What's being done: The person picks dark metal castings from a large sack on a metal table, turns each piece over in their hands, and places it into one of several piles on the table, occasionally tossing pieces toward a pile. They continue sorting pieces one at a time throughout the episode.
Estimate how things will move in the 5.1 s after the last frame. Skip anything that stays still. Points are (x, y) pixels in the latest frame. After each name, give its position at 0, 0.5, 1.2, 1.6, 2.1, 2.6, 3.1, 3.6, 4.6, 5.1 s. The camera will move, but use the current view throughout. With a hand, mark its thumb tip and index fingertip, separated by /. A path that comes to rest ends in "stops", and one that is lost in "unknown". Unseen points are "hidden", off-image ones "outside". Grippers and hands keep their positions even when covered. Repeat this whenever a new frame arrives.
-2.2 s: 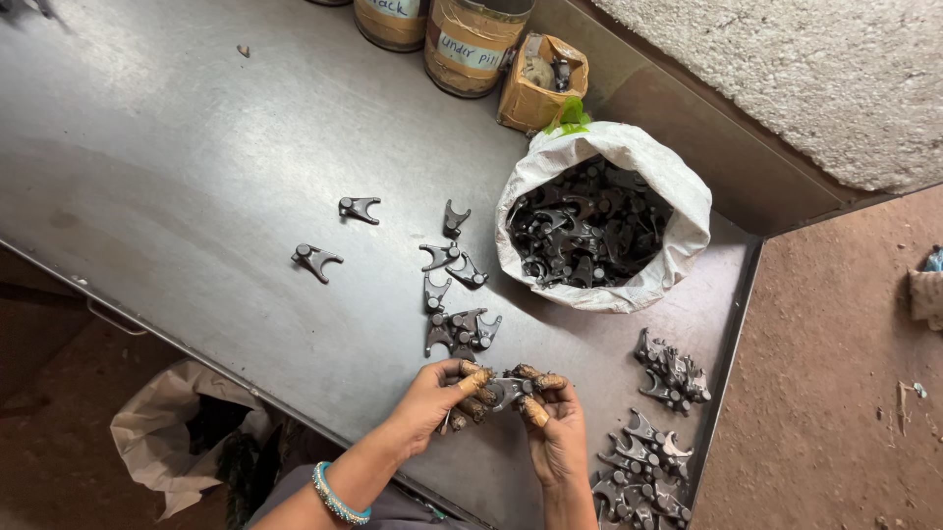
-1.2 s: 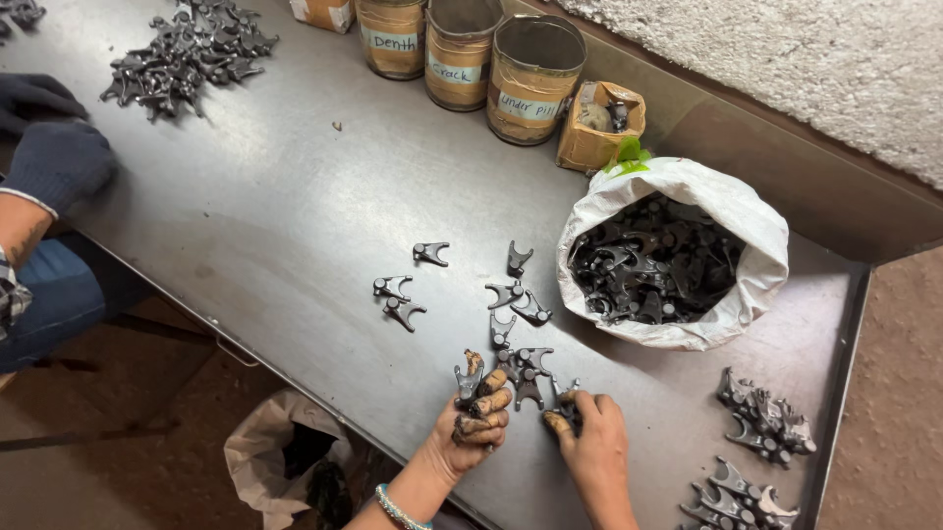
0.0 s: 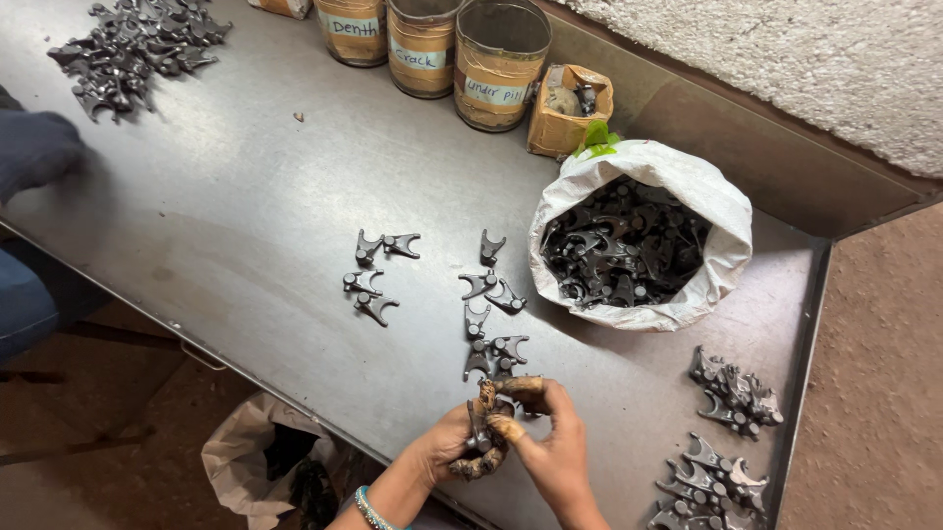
dark metal fork casting: (479, 427) (723, 396) hidden hidden hidden hidden hidden hidden hidden hidden
dark metal fork casting: (538, 393) (533, 397) (560, 408) (579, 418) (584, 422) (548, 411) (531, 421) (529, 422) (491, 423) hidden
dark metal fork casting: (374, 306) (374, 306) (437, 338) (474, 372) (472, 385) (454, 425) hidden hidden hidden hidden
dark metal fork casting: (361, 281) (361, 281) (443, 326) (481, 359) (484, 370) (478, 365) (478, 365) (478, 365) (478, 365) hidden
dark metal fork casting: hidden hidden hidden (531, 347) (531, 347) (531, 347) (531, 347) (531, 347) (529, 349) (569, 381)
left hand: (497, 403)/(505, 418) (397, 322)/(331, 269) (460, 357)/(428, 312) (496, 394)/(469, 345) (504, 397)/(472, 358) (470, 427)/(462, 433) (234, 486)/(219, 478) (226, 454)/(212, 456) (504, 394)/(501, 405) (504, 401)/(466, 356)
right hand: (500, 419)/(515, 389) (694, 393)/(713, 389) (557, 419)/(587, 401) (574, 433)/(609, 418) (577, 437)/(614, 423) (514, 432)/(536, 401) (537, 423)/(552, 405) (532, 436)/(546, 408) (543, 379)/(542, 347) (583, 388)/(593, 354)

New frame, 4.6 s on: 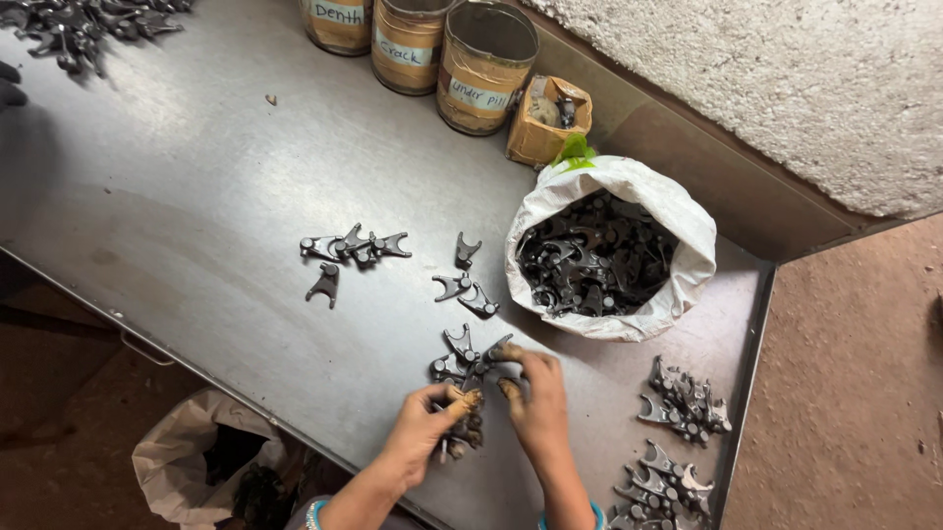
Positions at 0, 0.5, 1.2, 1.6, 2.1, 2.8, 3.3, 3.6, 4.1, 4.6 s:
dark metal fork casting: (495, 353) (532, 386) (457, 415) (444, 435) (446, 427) (507, 366) hidden hidden hidden hidden
dark metal fork casting: (461, 344) (461, 344) (461, 344) (461, 344) (461, 344) (461, 344) (461, 344) (494, 354) (550, 413) (496, 395)
left hand: (469, 398)/(464, 409) (469, 406)/(432, 358) (459, 375)/(471, 377) (461, 400)/(466, 396) (443, 390)/(461, 386) (512, 323)/(521, 341) (464, 295)/(452, 246) (322, 319)/(307, 236) (432, 368)/(444, 309) (434, 352)/(455, 358)
right hand: (507, 384)/(508, 352) (546, 394)/(557, 360) (501, 378)/(511, 351) (536, 403)/(547, 383) (499, 419)/(508, 389) (588, 357)/(587, 343) (513, 354)/(518, 331) (482, 374)/(488, 359) (561, 422)/(554, 412) (493, 416)/(499, 384)

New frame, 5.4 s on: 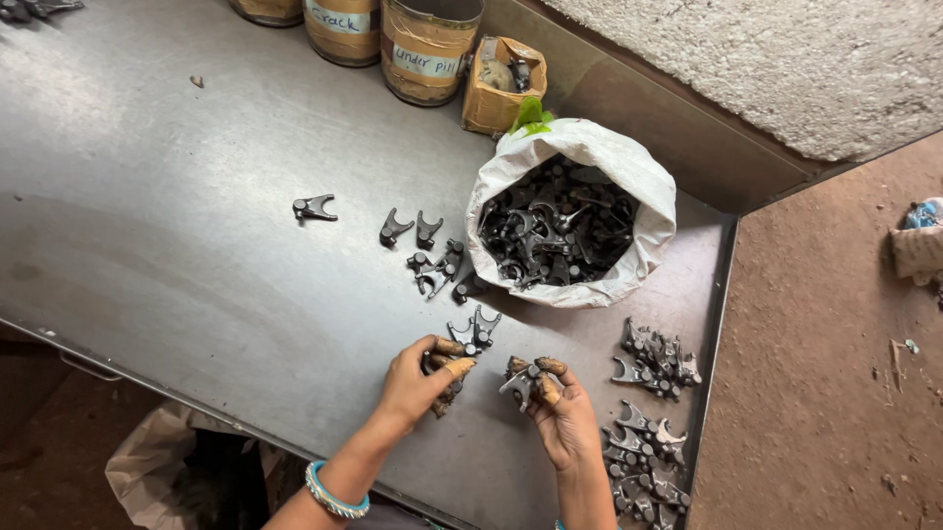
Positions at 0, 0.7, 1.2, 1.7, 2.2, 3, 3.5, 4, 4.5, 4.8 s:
dark metal fork casting: (393, 228) (393, 228) (393, 228) (393, 228) (393, 228) (394, 229) (426, 253) stops
dark metal fork casting: (426, 230) (426, 230) (426, 230) (426, 230) (426, 230) (428, 234) (460, 332) (461, 333) hidden hidden
dark metal fork casting: (439, 368) (420, 400) (453, 411) (414, 379) (540, 259) hidden hidden hidden hidden hidden
dark metal fork casting: (483, 327) (483, 327) (483, 327) (497, 361) (584, 284) hidden hidden hidden hidden hidden
dark metal fork casting: (312, 208) (312, 208) (312, 208) (312, 208) (312, 208) (365, 260) (416, 312) (437, 309) stops
dark metal fork casting: hidden hidden hidden hidden hidden (250, 254) (250, 254) (279, 274) (402, 328) (404, 330)
dark metal fork casting: hidden hidden hidden hidden hidden (446, 395) (446, 395) (455, 429) (521, 400) (488, 394)
left hand: (468, 366)/(463, 355) (432, 360)/(448, 354) (466, 369)/(487, 371) (398, 347)/(422, 350) (526, 232)/(535, 216) (350, 272)/(361, 214) (429, 361)/(439, 293) (318, 297)/(288, 248) (434, 383)/(418, 313) (458, 368)/(453, 350)
right hand: (545, 380)/(547, 366) (503, 387)/(513, 375) (547, 385)/(540, 373) (498, 365)/(508, 358) (607, 290)/(600, 279) (397, 274)/(414, 228) (470, 363)/(463, 336) (457, 456)/(458, 428) (540, 404)/(537, 397) (511, 423)/(504, 406)

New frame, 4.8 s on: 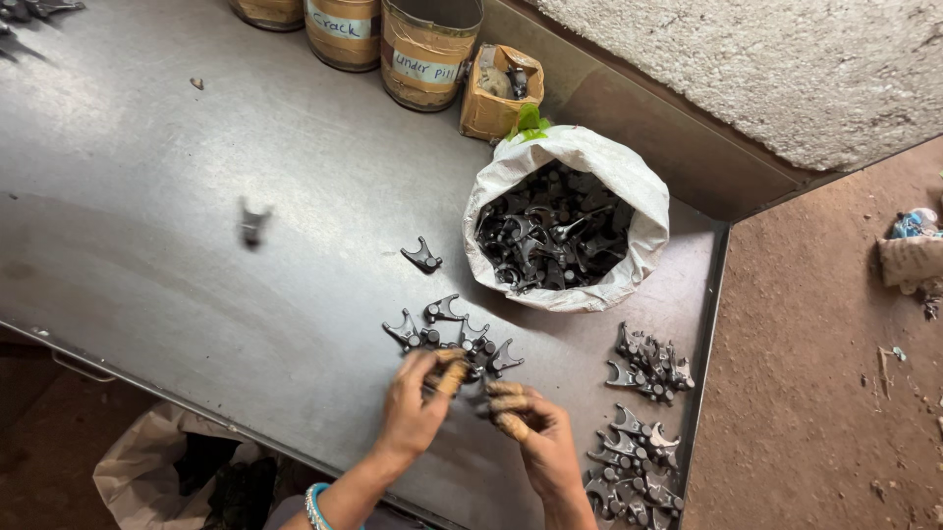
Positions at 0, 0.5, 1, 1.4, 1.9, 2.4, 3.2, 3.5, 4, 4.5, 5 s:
dark metal fork casting: (483, 397) (413, 395) (431, 420) (414, 405) (399, 392) (425, 413) hidden hidden hidden hidden hidden
dark metal fork casting: hidden hidden hidden hidden hidden hidden (476, 346) (476, 346) (501, 380) (527, 392) (534, 338)
left hand: (454, 371)/(449, 353) (428, 380)/(436, 362) (451, 388)/(456, 385) (413, 373)/(427, 369) (398, 356)/(413, 350) (432, 374)/(450, 374) (424, 383)/(419, 345) (453, 374)/(453, 358) (415, 366)/(422, 366) (423, 374)/(437, 373) (431, 369)/(443, 370)
right hand: (506, 427)/(499, 410) (492, 414)/(511, 402) (534, 396)/(522, 393) (470, 397)/(468, 372) (471, 408)/(479, 381) (488, 404)/(482, 389) (528, 392)/(524, 383) (529, 391)/(520, 380) (489, 398)/(505, 376) (554, 393)/(548, 388) (563, 339)/(560, 330)

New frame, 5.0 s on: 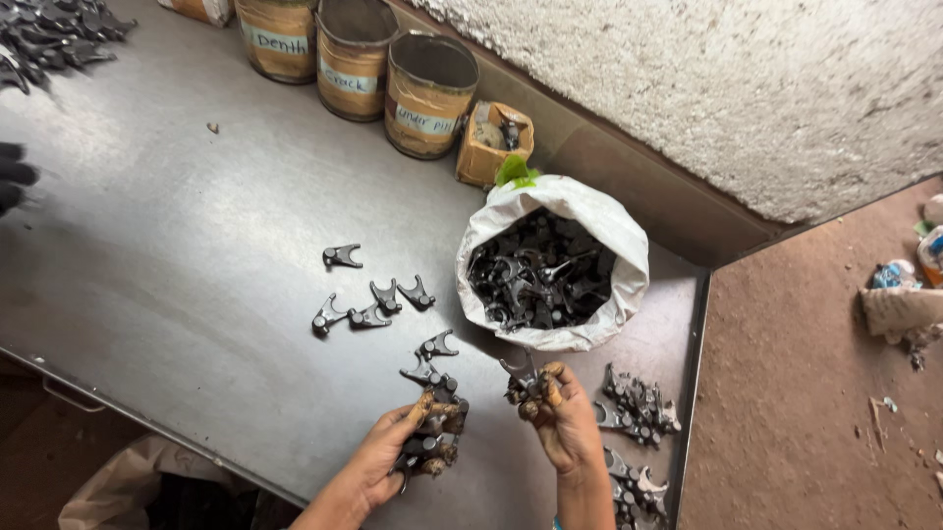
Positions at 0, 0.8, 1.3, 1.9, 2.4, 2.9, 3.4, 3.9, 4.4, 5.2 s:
dark metal fork casting: (523, 378) (549, 324) hidden hidden hidden hidden hidden hidden hidden hidden
dark metal fork casting: hidden hidden (448, 425) (489, 438) (494, 442) (495, 449) (510, 447) (642, 412) hidden hidden
dark metal fork casting: hidden hidden hidden hidden hidden (443, 418) (443, 418) (443, 418) (453, 409) (499, 445)
left hand: (420, 408)/(432, 409) (408, 401)/(445, 400) (423, 401)/(435, 380) (415, 408)/(433, 392) (420, 387)/(443, 385) (561, 215)/(554, 191) (366, 303)/(351, 269) (283, 364)/(214, 274) (312, 345)/(317, 263) (421, 435)/(418, 356)
right hand: (552, 379)/(549, 371) (571, 360)/(575, 313) (450, 441)/(464, 411) (502, 451)/(502, 439) (509, 457)/(510, 443) (516, 466)/(514, 450) (521, 462)/(525, 448) (634, 413)/(654, 409) (447, 422)/(461, 388) (515, 454)/(515, 442)

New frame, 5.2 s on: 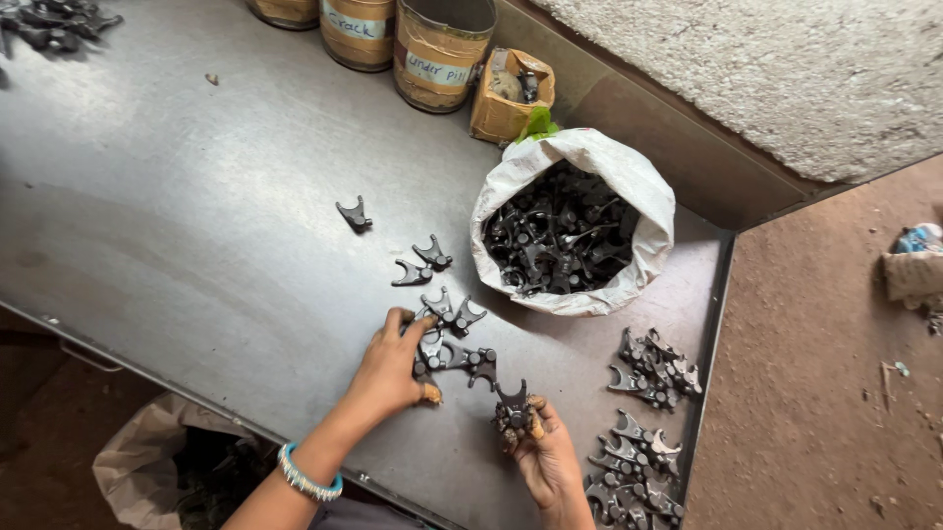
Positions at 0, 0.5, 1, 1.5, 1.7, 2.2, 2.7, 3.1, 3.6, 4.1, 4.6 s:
dark metal fork casting: (511, 405) (505, 408) (417, 384) (428, 387) (449, 391) (459, 392) (458, 393) (454, 390) (455, 394) (457, 393) (427, 400)
dark metal fork casting: (460, 358) (460, 358) (460, 358) (460, 358) (460, 358) (460, 358) (476, 358) (509, 380) (515, 393) (529, 389) (434, 396)
left hand: (435, 395)/(431, 319) (464, 396)/(463, 391) (430, 397)/(421, 368) (439, 402)/(421, 367) (462, 408)/(443, 372) (446, 397)/(453, 392) (449, 398)/(457, 380) (454, 405)/(446, 371) (456, 402)/(464, 376) (451, 393)/(465, 390) (414, 370)/(437, 372)
right hand: (527, 414)/(528, 403) (511, 419)/(518, 406) (489, 391)/(500, 360) (505, 422)/(521, 406) (538, 416)/(538, 404) (527, 413)/(527, 400) (485, 371)/(486, 342) (512, 395)/(534, 377) (516, 413)/(537, 390) (534, 406)/(540, 391) (475, 366)/(484, 344)

